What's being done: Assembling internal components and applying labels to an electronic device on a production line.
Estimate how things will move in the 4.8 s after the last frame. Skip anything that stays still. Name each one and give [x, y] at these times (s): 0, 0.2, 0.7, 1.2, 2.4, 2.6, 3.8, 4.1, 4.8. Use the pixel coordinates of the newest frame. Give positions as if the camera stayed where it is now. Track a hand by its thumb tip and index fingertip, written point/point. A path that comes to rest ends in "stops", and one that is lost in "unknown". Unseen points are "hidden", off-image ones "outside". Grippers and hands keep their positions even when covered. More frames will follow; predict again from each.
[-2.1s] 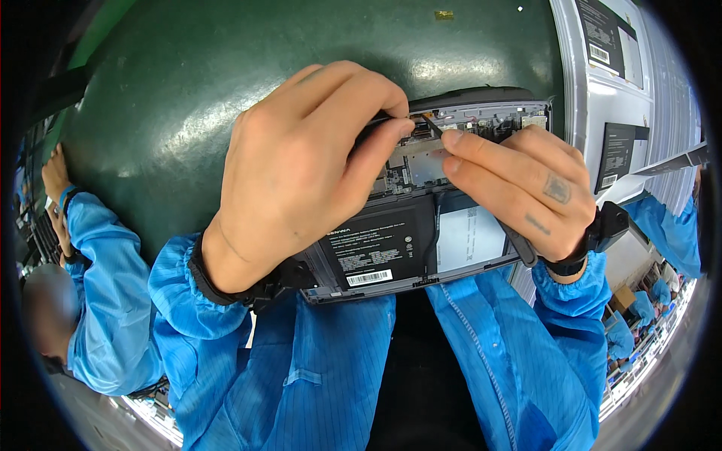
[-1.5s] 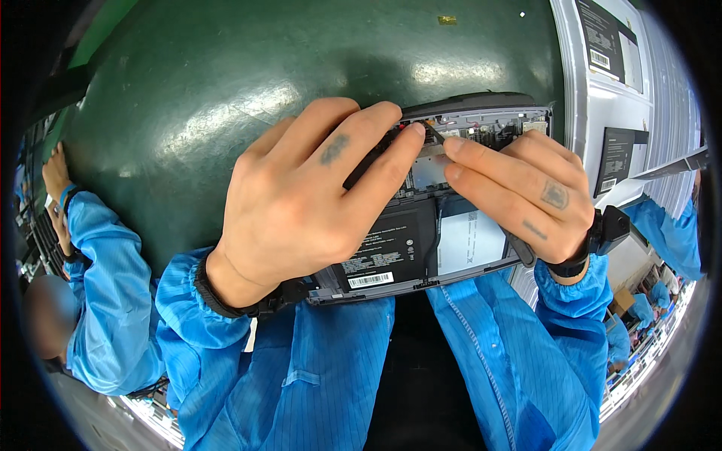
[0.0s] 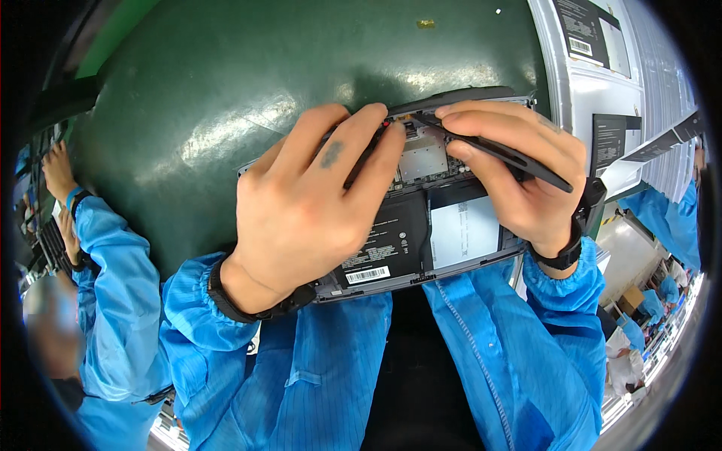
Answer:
black tweezers: [494, 150] [488, 157] [482, 163] [477, 166] [487, 150] [485, 146] [478, 127] [519, 109] hidden
left hand: [356, 159]/[387, 130] [348, 162]/[375, 133] [349, 164]/[376, 135] [348, 163]/[373, 135] [358, 155]/[378, 130] [357, 155]/[373, 129] outside unknown
right hand: [459, 150]/[454, 123] [447, 158]/[440, 128] [437, 161]/[429, 134] [434, 164]/[427, 140] [445, 143]/[445, 119] [450, 141]/[450, 118] [447, 148]/[457, 116] [467, 145]/[499, 100] [540, 193]/[576, 161]

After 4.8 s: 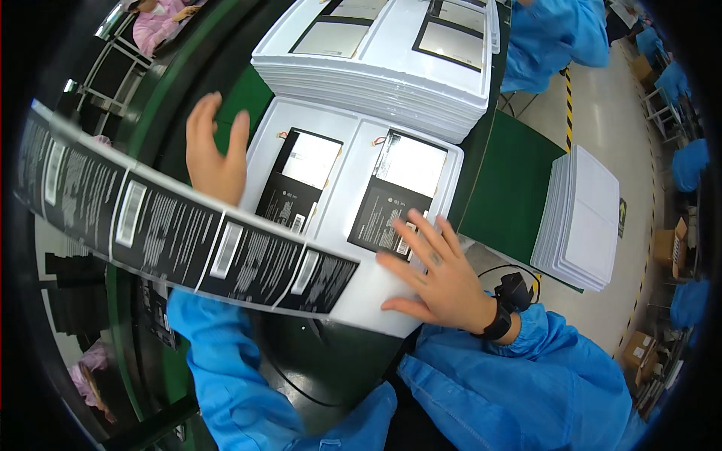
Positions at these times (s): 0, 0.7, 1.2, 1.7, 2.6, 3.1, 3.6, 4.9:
white tray with two batteries: [384, 32] [383, 36] [387, 31] [326, 47] [357, 194] stops
long strip of black labels: [192, 239] [192, 239] [192, 239] [192, 239] [192, 239] [286, 249] [284, 198] [218, 208]
black barcode label: [319, 282] [319, 282] [319, 282] [319, 282] [319, 282] [374, 294] [366, 297] [357, 315]
black barcode label: [250, 263] [250, 263] [250, 263] [250, 263] [250, 263] [269, 235] [310, 223] [301, 239]
left hand: [244, 114]/[220, 97] [258, 50]/[254, 49] [279, 25]/[268, 23] [196, 137]/[197, 116] [242, 224]/[252, 200] unknown
right hand: [385, 309]/[383, 264] [407, 220]/[417, 178] [473, 99]/[472, 89] [436, 156]/[435, 140] [390, 339]/[397, 304] [426, 344]/[437, 306] [387, 316]/[376, 238] [395, 286]/[387, 295]

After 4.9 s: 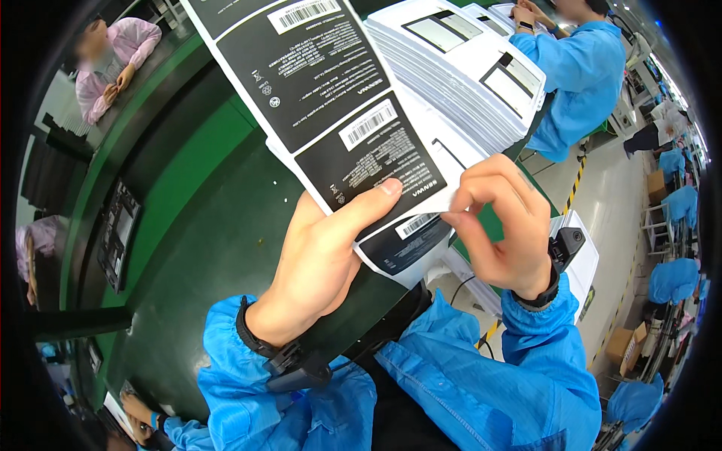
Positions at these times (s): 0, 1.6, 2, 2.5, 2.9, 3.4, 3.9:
long strip of black labels: [327, 90] [441, 127] stops
black barcode label: [406, 239] [365, 162] [359, 157] [344, 155] [344, 153] [345, 155] [338, 146]
left hand: [389, 181]/[397, 148] [292, 179]/[298, 160] [307, 176]/[315, 156] [300, 182]/[312, 165] [316, 189]/[328, 172] [316, 195]/[328, 175] [371, 224]/[363, 168]
right hand: [452, 219]/[461, 210] [375, 139]/[377, 138] [390, 142]/[391, 140] [375, 139]/[376, 137] [374, 137]/[375, 134] [379, 141]/[378, 134] [406, 141]/[398, 125]

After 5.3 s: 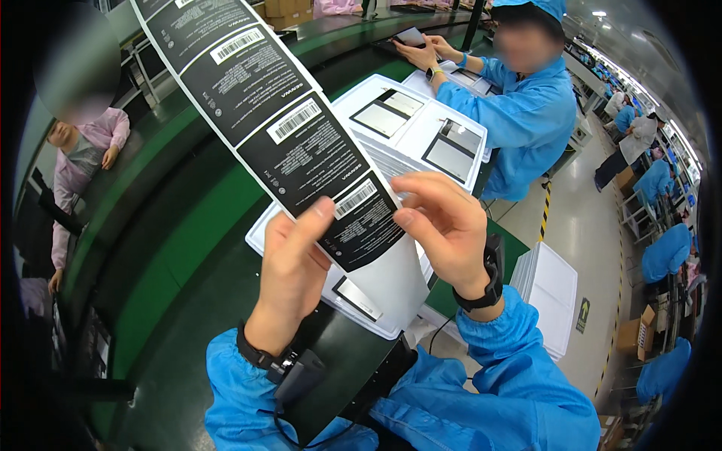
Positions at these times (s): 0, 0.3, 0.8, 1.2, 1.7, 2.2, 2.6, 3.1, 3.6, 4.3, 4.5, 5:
long strip of black labels: [293, 141] [278, 124] [261, 123] [228, 123] [233, 122] [227, 136] stops
black barcode label: [359, 223] [354, 225] [350, 232] [333, 254] [404, 272] [388, 171] [349, 200] [355, 236] [360, 246] [359, 232] [360, 238] [369, 228]
left hand: [318, 198]/[345, 182] [294, 162]/[329, 147] [297, 169]/[334, 154] [281, 205]/[307, 183] [274, 198]/[297, 187] [335, 211]/[340, 189] [338, 217]/[338, 213] [338, 231]/[337, 222] [341, 237]/[340, 232] [337, 232]/[332, 226] [340, 233]/[333, 228] [333, 242]/[328, 233]
right hand: [392, 218]/[390, 180] [373, 183]/[370, 158] [377, 188]/[381, 176] [356, 221]/[362, 208] [400, 317]/[426, 307] [431, 187]/[425, 185] [378, 227]/[382, 213] [382, 226]/[390, 206] [380, 229]/[380, 213] [374, 236]/[378, 227] [368, 242]/[377, 234] [377, 238]/[386, 232]

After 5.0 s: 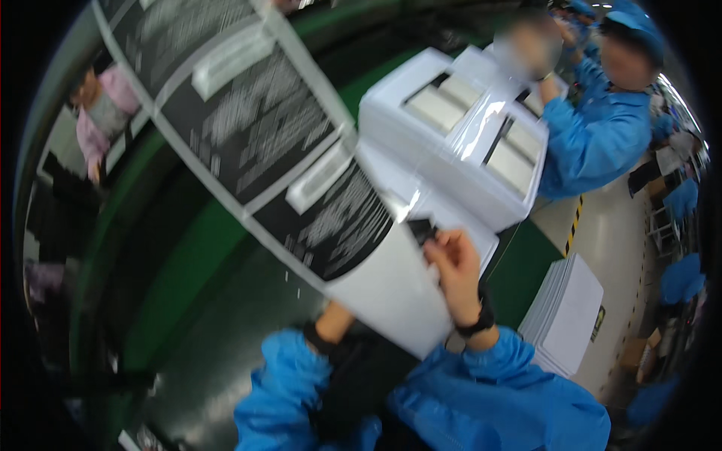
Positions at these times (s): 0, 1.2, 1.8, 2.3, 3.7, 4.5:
black barcode label: [422, 232] [440, 233] [460, 161] [362, 102] [482, 218] [401, 286]
left hand: [378, 238]/[373, 226] [252, 262]/[257, 258] [253, 265]/[256, 264] [258, 260]/[248, 247] [364, 305]/[359, 290] [357, 287]/[348, 268]
right hand: [429, 244]/[440, 240] [440, 243]/[450, 235] [466, 141]/[478, 104] [360, 88]/[360, 69] [505, 218]/[505, 210] [422, 275]/[424, 255]

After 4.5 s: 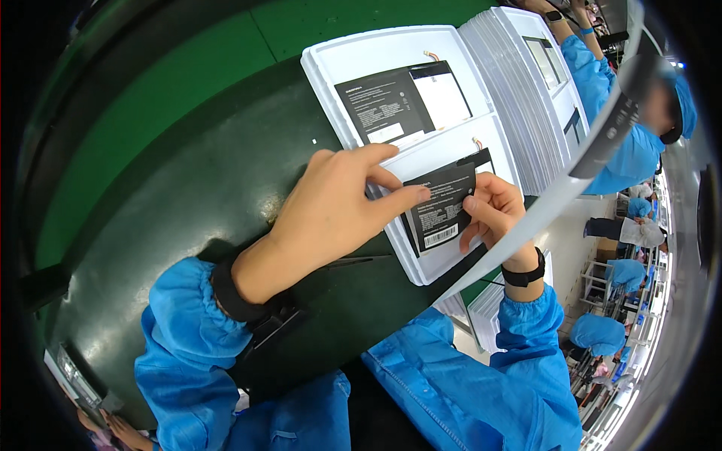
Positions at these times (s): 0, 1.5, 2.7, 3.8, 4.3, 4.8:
black barcode label: [440, 207] [436, 217] [435, 211] [432, 208] [423, 196] [429, 204]
right hand: [458, 204]/[459, 182] [460, 204]/[459, 192] [466, 203]/[463, 192] [483, 191]/[479, 182] [473, 193]/[471, 181] [519, 190]/[532, 175]

